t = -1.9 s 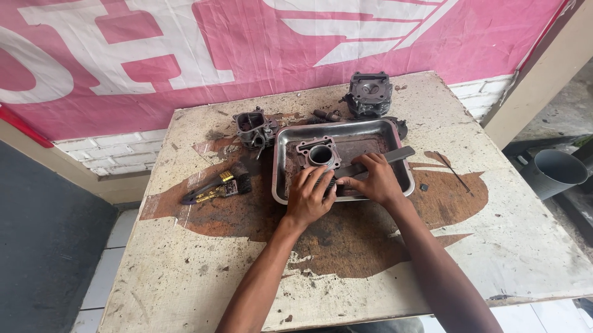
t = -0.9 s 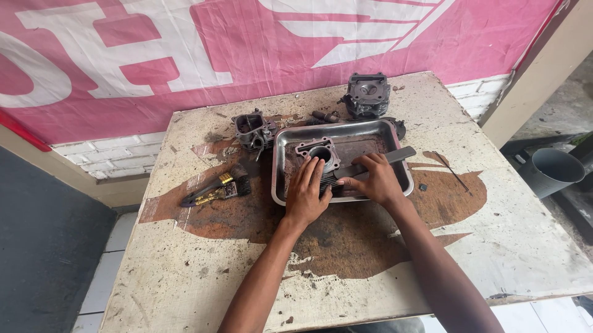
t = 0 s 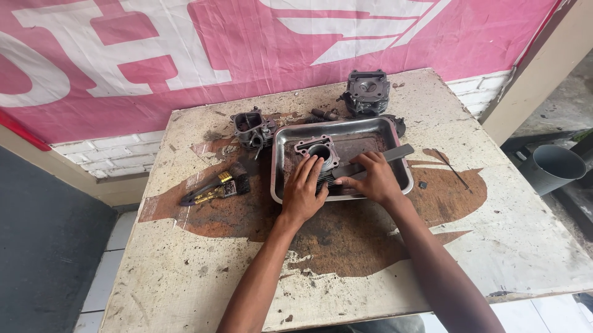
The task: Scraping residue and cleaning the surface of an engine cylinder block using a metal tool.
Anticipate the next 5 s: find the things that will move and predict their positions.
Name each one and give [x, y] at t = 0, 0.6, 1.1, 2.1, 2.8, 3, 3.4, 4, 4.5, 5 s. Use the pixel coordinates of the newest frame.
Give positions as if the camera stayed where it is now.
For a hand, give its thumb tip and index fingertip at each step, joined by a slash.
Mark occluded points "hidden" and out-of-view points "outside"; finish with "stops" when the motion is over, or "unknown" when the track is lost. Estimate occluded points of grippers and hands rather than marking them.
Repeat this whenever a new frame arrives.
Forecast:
left hand: [323, 182]/[322, 159] [321, 182]/[323, 159] [320, 182]/[322, 160] [327, 183]/[313, 152] stops

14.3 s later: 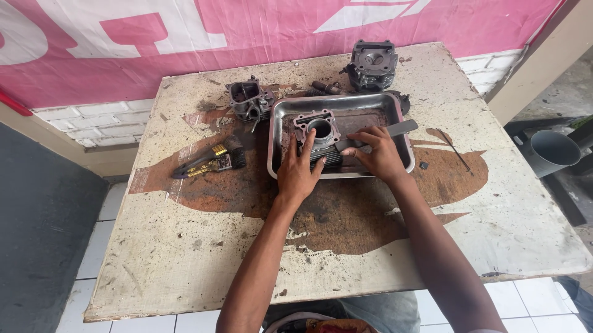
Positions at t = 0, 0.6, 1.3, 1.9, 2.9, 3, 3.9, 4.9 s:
long flat metal scraper: [376, 136] [370, 139] [388, 137] [377, 139] [390, 139] [387, 139] stops
right hand: [343, 153]/[347, 136] [335, 156]/[341, 139] [345, 154]/[351, 137] [336, 160]/[344, 139] [347, 155]/[359, 139] stops

